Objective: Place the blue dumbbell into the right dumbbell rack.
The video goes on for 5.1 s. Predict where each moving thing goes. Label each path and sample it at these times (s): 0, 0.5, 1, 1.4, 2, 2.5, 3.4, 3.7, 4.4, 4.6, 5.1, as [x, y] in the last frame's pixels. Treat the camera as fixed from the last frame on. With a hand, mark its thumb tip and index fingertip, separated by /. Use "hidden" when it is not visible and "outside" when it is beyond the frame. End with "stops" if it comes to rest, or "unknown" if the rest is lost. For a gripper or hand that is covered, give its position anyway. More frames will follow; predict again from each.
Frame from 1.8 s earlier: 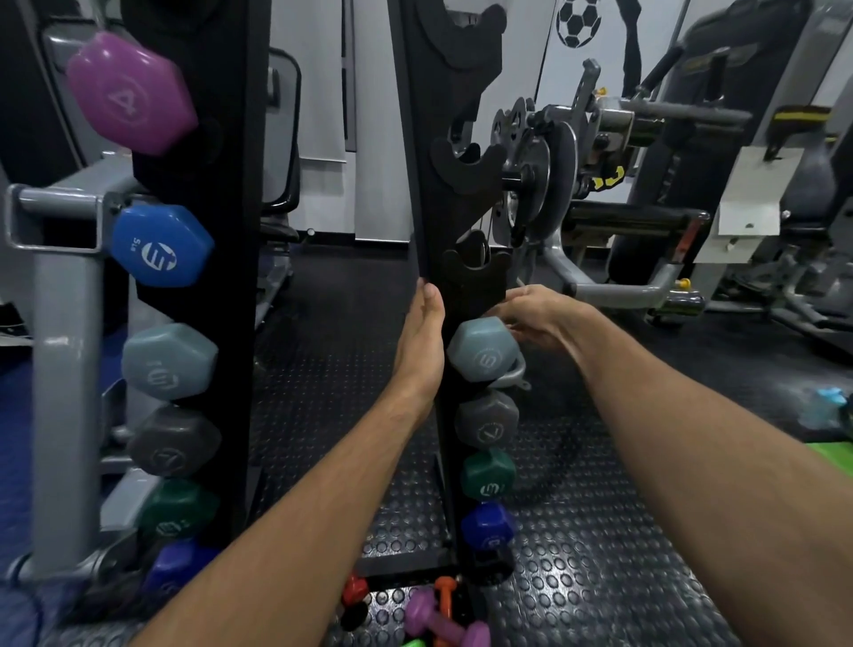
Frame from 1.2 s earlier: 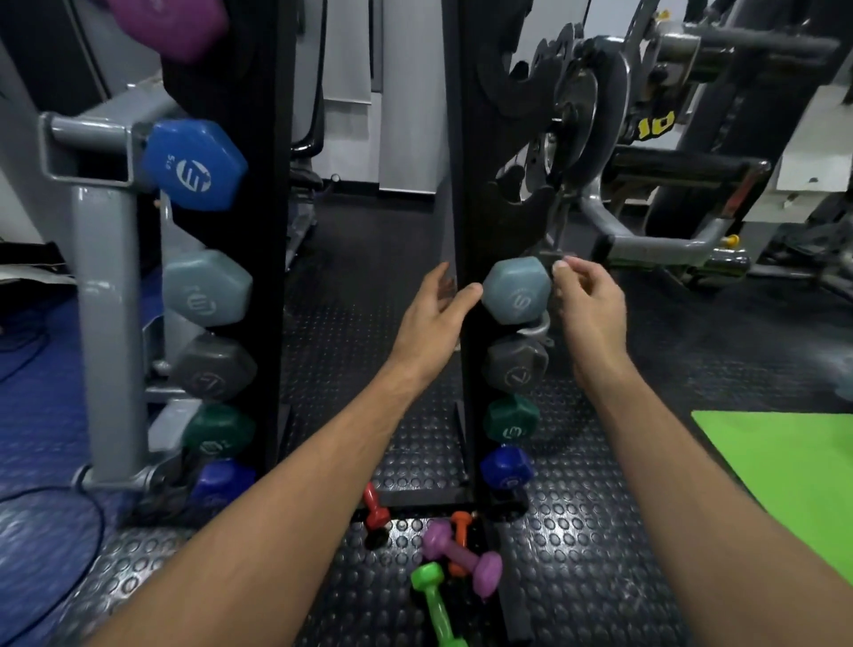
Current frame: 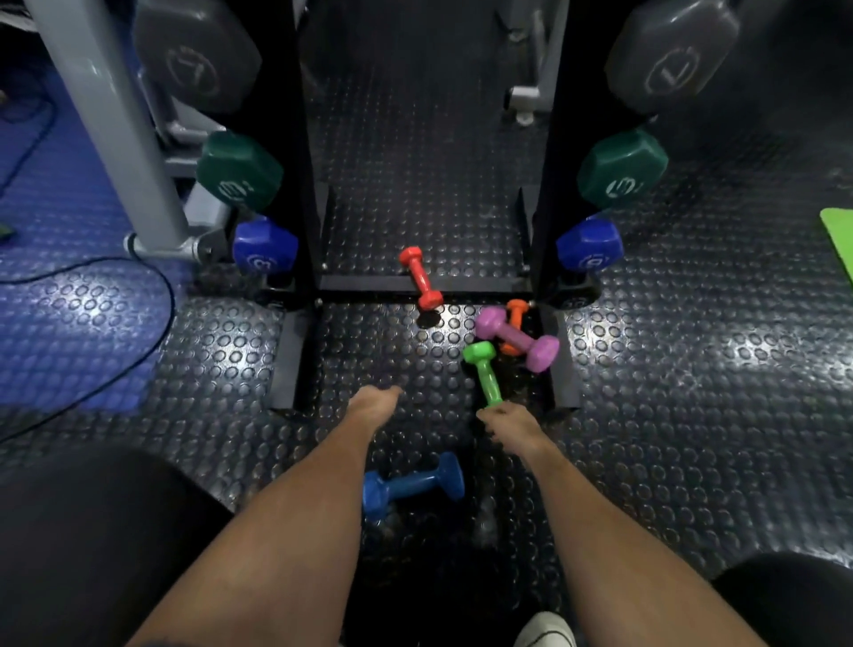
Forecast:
blue dumbbell: [413, 486] [415, 485] [425, 454] [489, 351] [703, 186] outside outside outside outside outside outside
right hand: [475, 414]/[482, 426] [432, 461]/[450, 469] [450, 445]/[468, 455] [522, 348]/[537, 346] [762, 171]/[785, 167] outside outside outside outside outside outside

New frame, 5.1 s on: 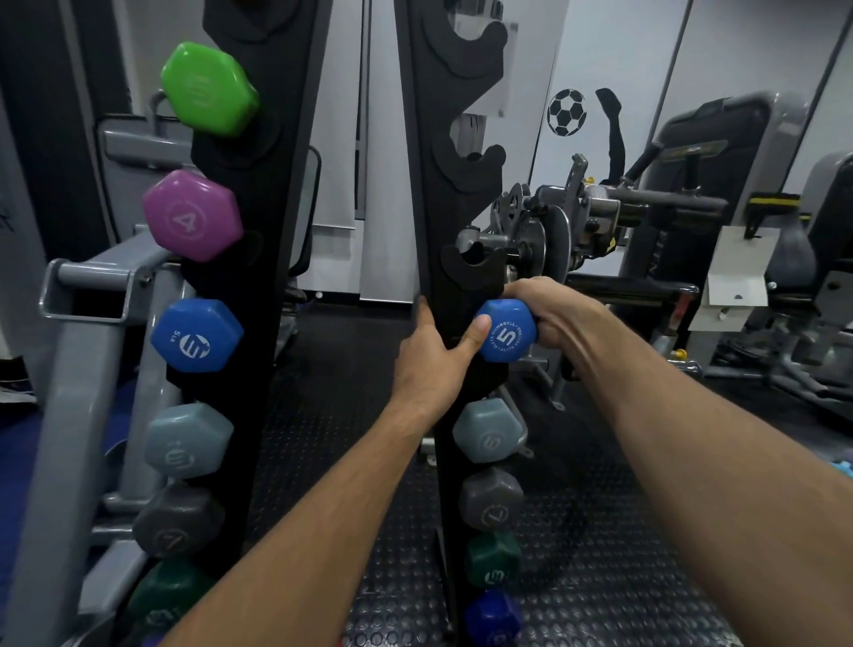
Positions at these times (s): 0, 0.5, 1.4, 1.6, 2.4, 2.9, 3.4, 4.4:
blue dumbbell: [504, 328] [501, 325] [489, 335] [486, 335] [479, 337] stops
left hand: [497, 313]/[440, 294] [491, 320]/[437, 295] [510, 338]/[440, 295] [506, 341]/[442, 298] [439, 294]/[437, 294] [443, 309]/[423, 268] [437, 312]/[422, 269] [438, 313]/[422, 269]
right hand: [497, 306]/[494, 308] [496, 302]/[492, 301] [495, 315]/[488, 316] [493, 315]/[484, 317] [460, 359]/[499, 309] [464, 361]/[488, 300] [459, 358]/[490, 297] [465, 363]/[494, 296]

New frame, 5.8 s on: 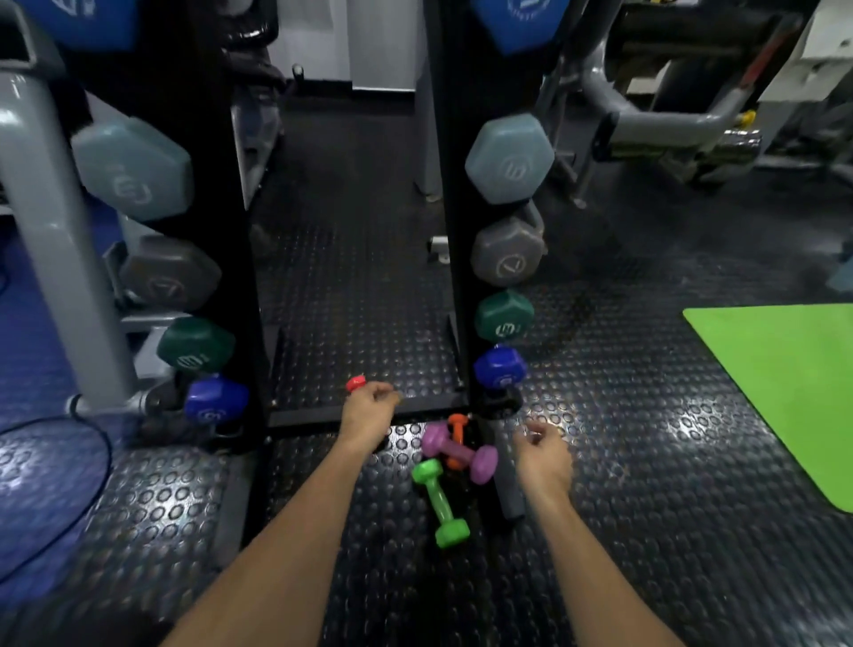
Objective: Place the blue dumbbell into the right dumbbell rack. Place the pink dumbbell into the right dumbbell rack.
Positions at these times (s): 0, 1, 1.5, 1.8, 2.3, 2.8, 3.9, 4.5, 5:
pink dumbbell: [460, 452] [462, 448] [464, 447] [478, 438] [568, 314] [697, 5] outside outside outside
left hand: [399, 396]/[398, 392] [450, 435]/[440, 436] [443, 437]/[433, 436] [454, 429]/[441, 429] [527, 341]/[515, 322] [677, 114]/[592, 111] outside outside outside
right hand: [515, 433]/[525, 428] [466, 460]/[483, 459] [474, 463]/[487, 448] [498, 439]/[512, 419] [609, 281]/[619, 284] [668, 16]/[631, 49] outside outside outside

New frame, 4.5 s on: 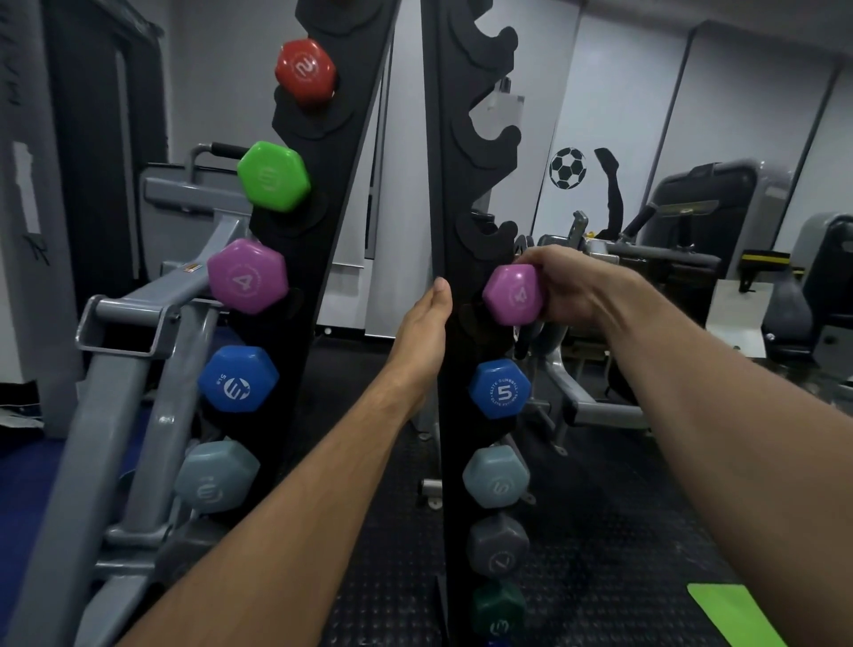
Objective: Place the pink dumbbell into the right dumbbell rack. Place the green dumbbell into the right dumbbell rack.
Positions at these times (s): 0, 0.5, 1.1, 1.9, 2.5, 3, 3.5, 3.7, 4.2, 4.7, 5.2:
bright green dumbbell: outside outside outside outside outside outside outside outside [601, 546] [575, 293] [542, 208]
left hand: [443, 277]/[445, 280] [450, 269]/[443, 276] [464, 281]/[444, 274] outside outside outside outside outside [557, 540]/[536, 550] [468, 268]/[466, 259] [448, 194]/[439, 206]
right hand: [512, 268]/[515, 271] [518, 242]/[491, 314] [506, 243]/[490, 307] outside outside outside outside outside [593, 530]/[584, 537] [565, 274]/[568, 282] [537, 196]/[550, 199]

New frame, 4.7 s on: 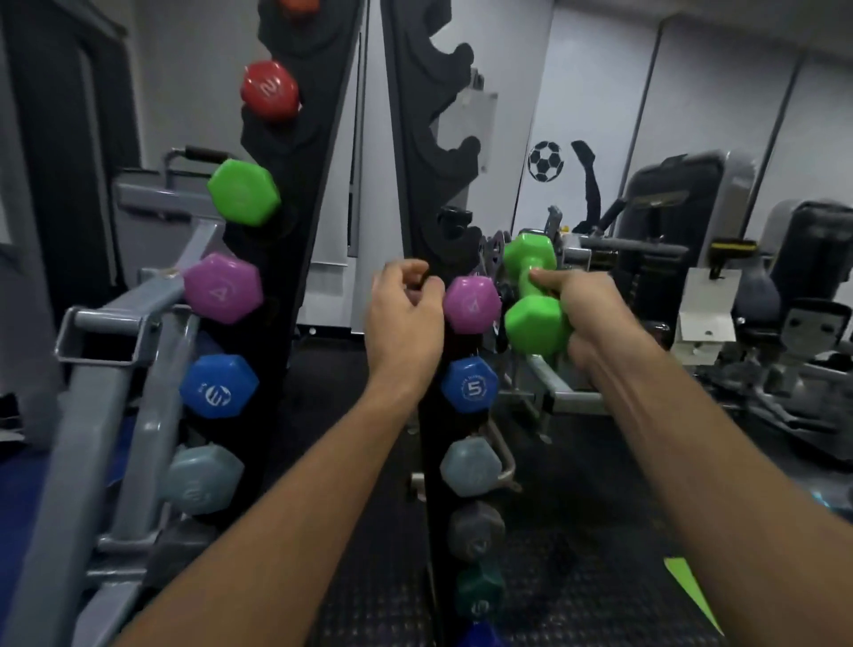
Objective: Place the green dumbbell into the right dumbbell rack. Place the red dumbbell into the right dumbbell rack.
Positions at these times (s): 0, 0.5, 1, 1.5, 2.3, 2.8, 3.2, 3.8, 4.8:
bright green dumbbell: [533, 293] [503, 214] [467, 220] stops
left hand: [432, 275]/[431, 265] [413, 204]/[408, 213] [415, 209]/[416, 217] [418, 201]/[418, 211] [416, 206]/[413, 213] [426, 233]/[409, 226] [394, 364]/[391, 349] outside outside
right hand: [525, 276]/[530, 282] [499, 202]/[512, 203] [479, 205]/[468, 203] [460, 193]/[452, 208] [459, 185]/[443, 230] [467, 190]/[465, 195] [488, 338]/[520, 297] outside/[481, 625] outside

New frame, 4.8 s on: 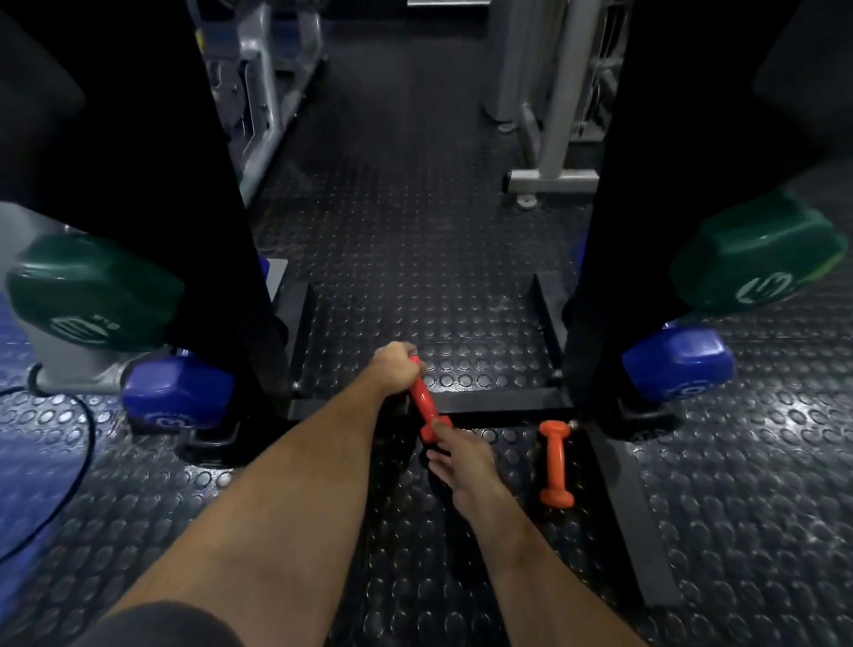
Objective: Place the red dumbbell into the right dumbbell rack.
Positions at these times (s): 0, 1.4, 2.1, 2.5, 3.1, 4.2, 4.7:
left hand: [423, 366]/[412, 349] outside unknown

